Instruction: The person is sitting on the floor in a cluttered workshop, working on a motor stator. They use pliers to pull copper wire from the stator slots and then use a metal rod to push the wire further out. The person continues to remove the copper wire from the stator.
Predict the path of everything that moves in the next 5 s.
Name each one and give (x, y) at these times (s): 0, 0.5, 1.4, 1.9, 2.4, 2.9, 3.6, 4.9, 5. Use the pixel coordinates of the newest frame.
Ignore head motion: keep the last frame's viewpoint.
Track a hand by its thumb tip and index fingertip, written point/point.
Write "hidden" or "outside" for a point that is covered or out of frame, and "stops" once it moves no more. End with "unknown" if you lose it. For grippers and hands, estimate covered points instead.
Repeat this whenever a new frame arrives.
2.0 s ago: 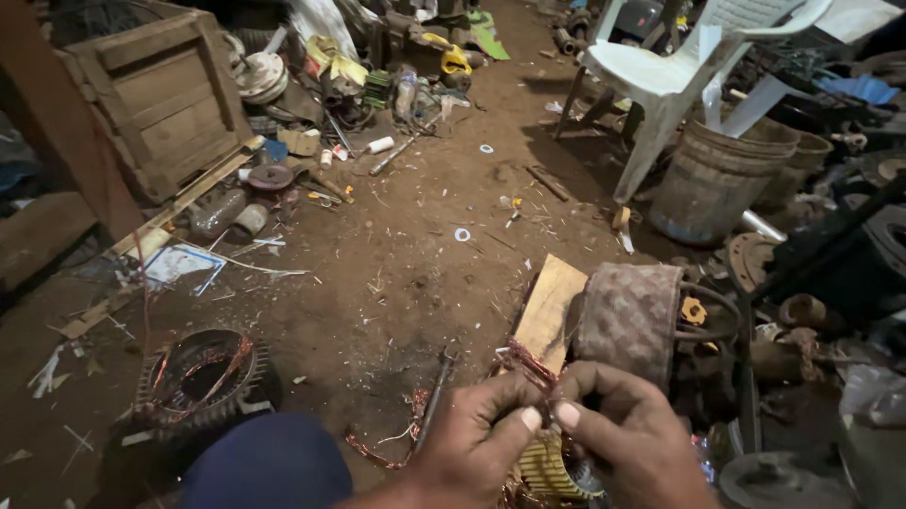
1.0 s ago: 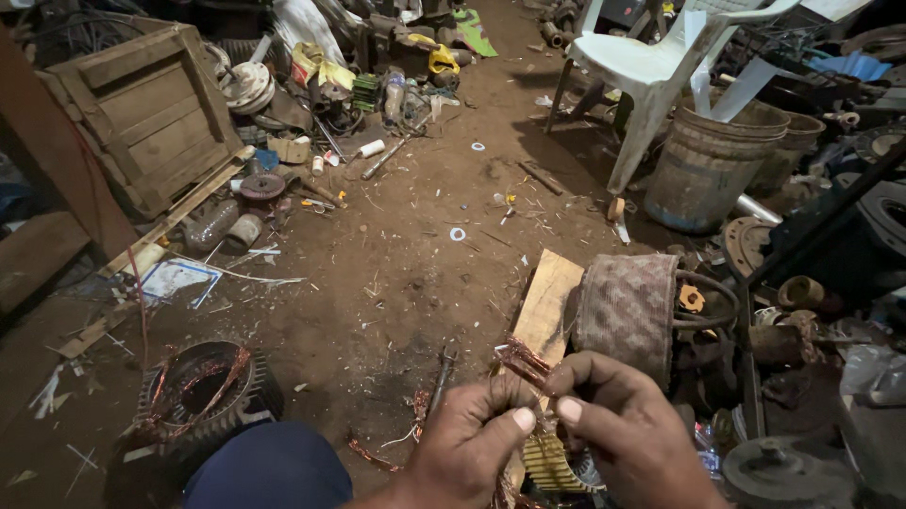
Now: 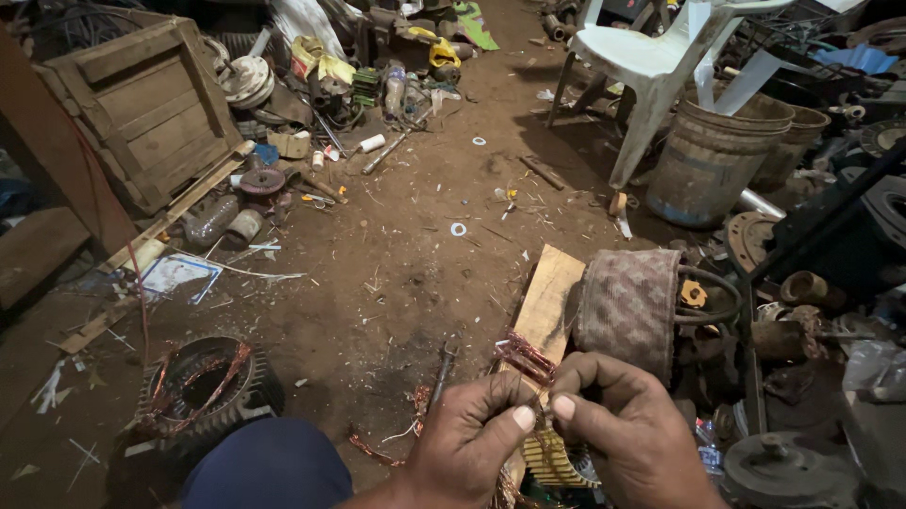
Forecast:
copper wire bundle: (542, 424) (514, 475) (398, 428) (328, 415) (327, 400) (318, 389) (311, 348) (350, 328) (345, 327)
left hand: (536, 423)/(543, 436) (500, 475)/(506, 487) (384, 417)/(401, 425) (331, 378)/(351, 383) (332, 366)/(350, 372) (326, 363)/(346, 368) (322, 319)/(341, 324) (341, 330)/(344, 339) (338, 324)/(348, 331)
right hand: (564, 405)/(565, 403) (523, 455)/(528, 448) (425, 388)/(425, 387) (408, 356)/(402, 352) (393, 341)/(390, 335) (357, 358)/(352, 338) (348, 323)/(357, 283) (357, 298)/(361, 294) (351, 311)/(356, 309)

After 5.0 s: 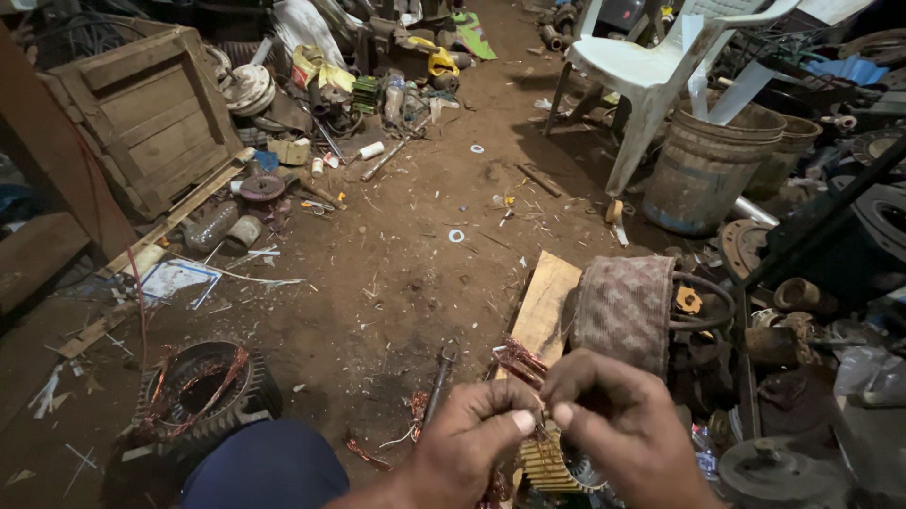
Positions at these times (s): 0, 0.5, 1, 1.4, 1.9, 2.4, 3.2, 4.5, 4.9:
copper wire bundle: (544, 427) (587, 448) (576, 508) (547, 495) (540, 492) (537, 486) (557, 507) (521, 502) (463, 399)
left hand: (528, 420)/(538, 428) (573, 438)/(582, 448) (564, 495)/outside (539, 485)/(539, 506) (534, 479)/(528, 499) (528, 472)/(527, 491) (544, 496)/(549, 508) (535, 467)/(548, 474) (437, 342)/(455, 363)
right hand: (559, 412)/(562, 408) (612, 435)/(612, 436) (579, 431)/(560, 413) (558, 431)/(550, 419) (546, 446)/(555, 439) (531, 426)/(554, 419) (548, 433)/(540, 440) (577, 422)/(555, 411) outside/(493, 451)

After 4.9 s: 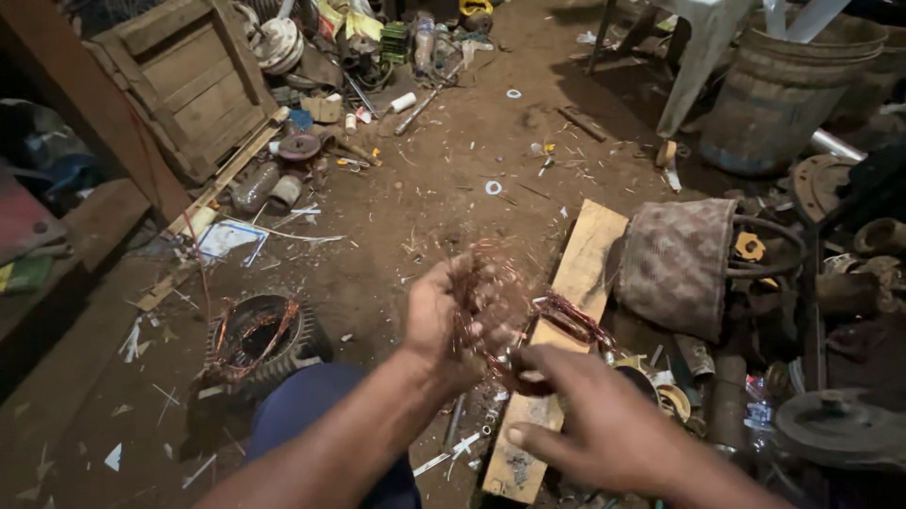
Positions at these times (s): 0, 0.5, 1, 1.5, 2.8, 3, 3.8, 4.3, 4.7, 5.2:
copper wire bundle: (491, 311) (552, 301) (617, 371) (600, 365) (530, 450) (511, 467) (549, 400) (588, 390) (575, 372) (541, 269)
short copper wire scrap: (430, 395) (430, 395) (430, 395) (430, 395) (430, 395) (430, 395) (432, 382) (432, 377) (433, 357) (502, 318)
left hand: (461, 253)/(481, 273) (527, 297)/(495, 234) (625, 358)/(645, 364) (617, 412)/(610, 420) (498, 455)/(500, 447) (503, 483)/(499, 482) (512, 362)/(500, 372) (444, 401)/(441, 400) (442, 376)/(432, 355) (494, 291)/(484, 309)
right hand: (521, 421)/(525, 362) (586, 366)/(597, 370) (657, 276)/(642, 306) (652, 255)/(615, 275) (538, 452)/(540, 477) (524, 482)/(535, 435) (585, 407)/(605, 412) (648, 386)/(667, 403) (622, 369)/(641, 374) (574, 305)/(570, 313)

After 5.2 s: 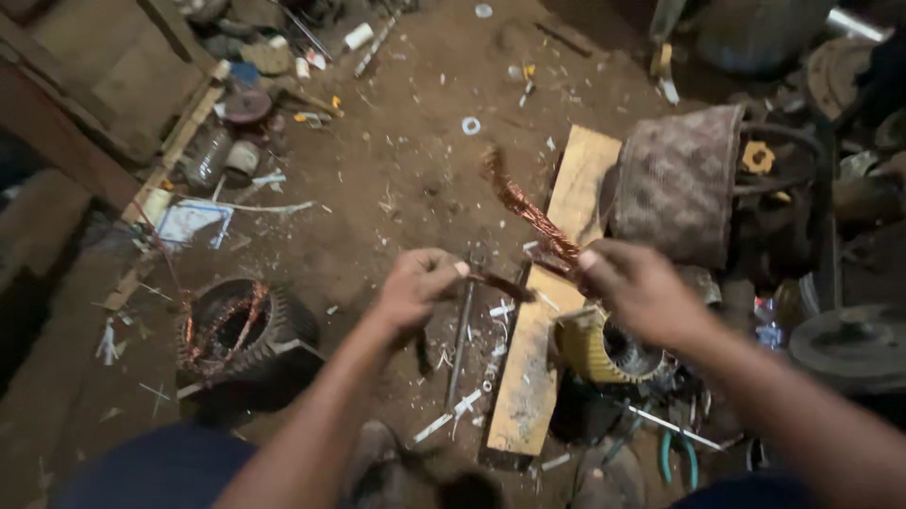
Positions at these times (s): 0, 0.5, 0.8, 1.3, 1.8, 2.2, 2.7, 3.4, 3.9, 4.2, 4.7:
copper wire bundle: (535, 215) (475, 323) (477, 394) (513, 332) (500, 365) (485, 340) (596, 318) (580, 319) (487, 304) (476, 348) (512, 427)
looped copper wire coil: (224, 329) (224, 329) (224, 329) (224, 329) (224, 329) (224, 329) (224, 329) (237, 261) (450, 356) hidden hidden
left hand: (478, 251)/(469, 273) (470, 256)/(461, 270) (528, 303)/(516, 326) (461, 249)/(489, 262) (454, 264)/(463, 290) (437, 231)/(476, 259) (234, 352)/(212, 337) (240, 275)/(226, 274) (458, 298)/(467, 297) (459, 317)/(472, 311) (521, 461)/(499, 370)
right hand: (580, 257)/(576, 266) (485, 366)/(503, 368) (529, 299)/(542, 247) (512, 388)/(525, 305) (499, 387)/(502, 369) (500, 368)/(515, 353) (584, 352)/(570, 308) (589, 355)/(582, 328) (496, 340)/(487, 288) (481, 402)/(482, 301) (540, 426)/(544, 419)

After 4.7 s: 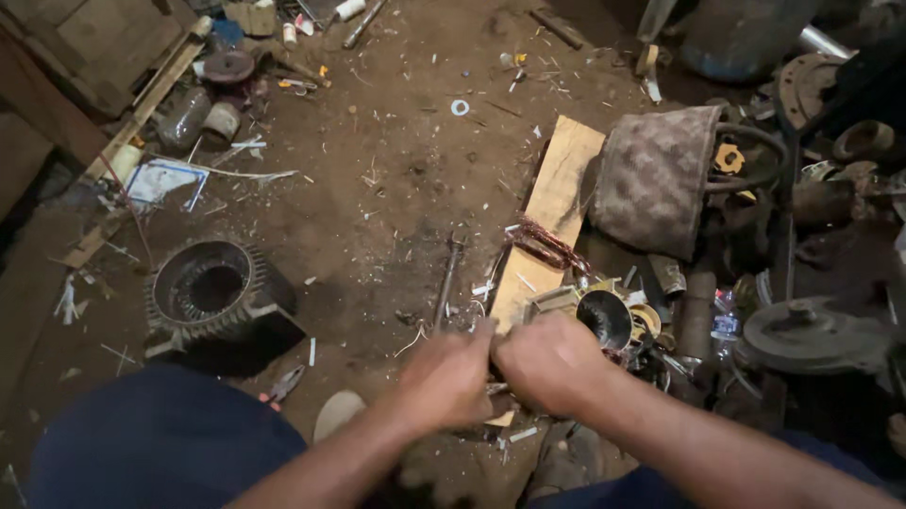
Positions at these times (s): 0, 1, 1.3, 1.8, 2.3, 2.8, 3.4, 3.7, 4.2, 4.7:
copper wire bundle: (495, 375) (521, 413) (509, 391) (473, 460) (476, 432) (453, 391) (496, 459) (490, 456) (484, 407) (476, 380)
left hand: (503, 406)/(486, 319) (514, 430)/(507, 408) (514, 420)/(500, 406) (461, 487)/(450, 498) (461, 458)/(454, 426) (458, 430)/(452, 445) (481, 489)/(474, 480) (477, 473)/(465, 462) (495, 437)/(473, 423) (454, 389)/(450, 384)
right hand: (524, 375)/(527, 369) (555, 418)/(556, 413) (544, 396)/(525, 359) (506, 437)/(511, 403) (517, 451)/(519, 437) (489, 404)/(461, 364) (519, 460)/(530, 462) (511, 450)/(522, 455) (503, 409)/(501, 390) (499, 375)/(490, 336)

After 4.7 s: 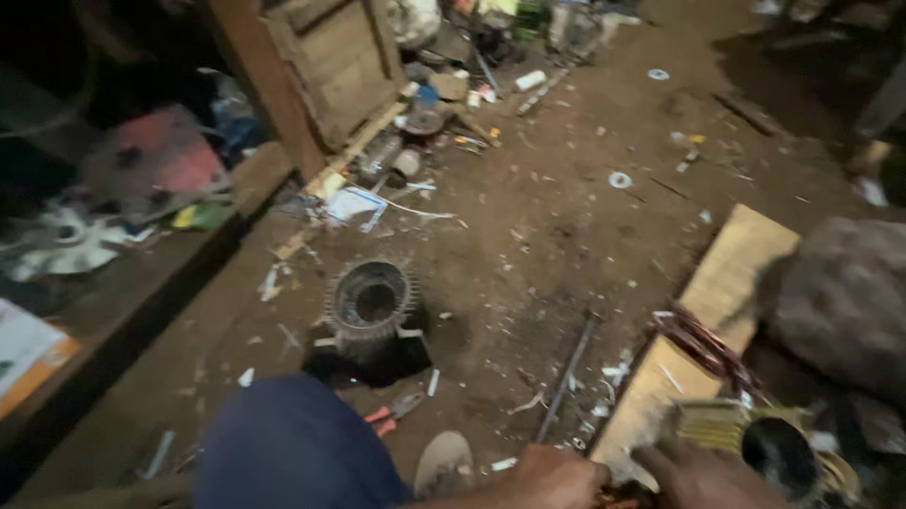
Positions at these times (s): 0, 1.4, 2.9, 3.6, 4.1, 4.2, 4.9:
copper wire bundle: (620, 498) (529, 379) (534, 370) stops
yellow finned motor stator: (750, 445) (750, 445) (743, 472) (675, 431) (662, 432) stops
left hand: (595, 500)/(588, 490) (549, 401)/(513, 381) (562, 484)/(562, 440) (556, 482)/(564, 437) outside/(559, 473) outside/(544, 477) (555, 498)/(573, 468)
right hand: (648, 502)/(642, 448) outside/(695, 452) (763, 476)/(809, 492) (717, 444)/(742, 451) outside outside outside

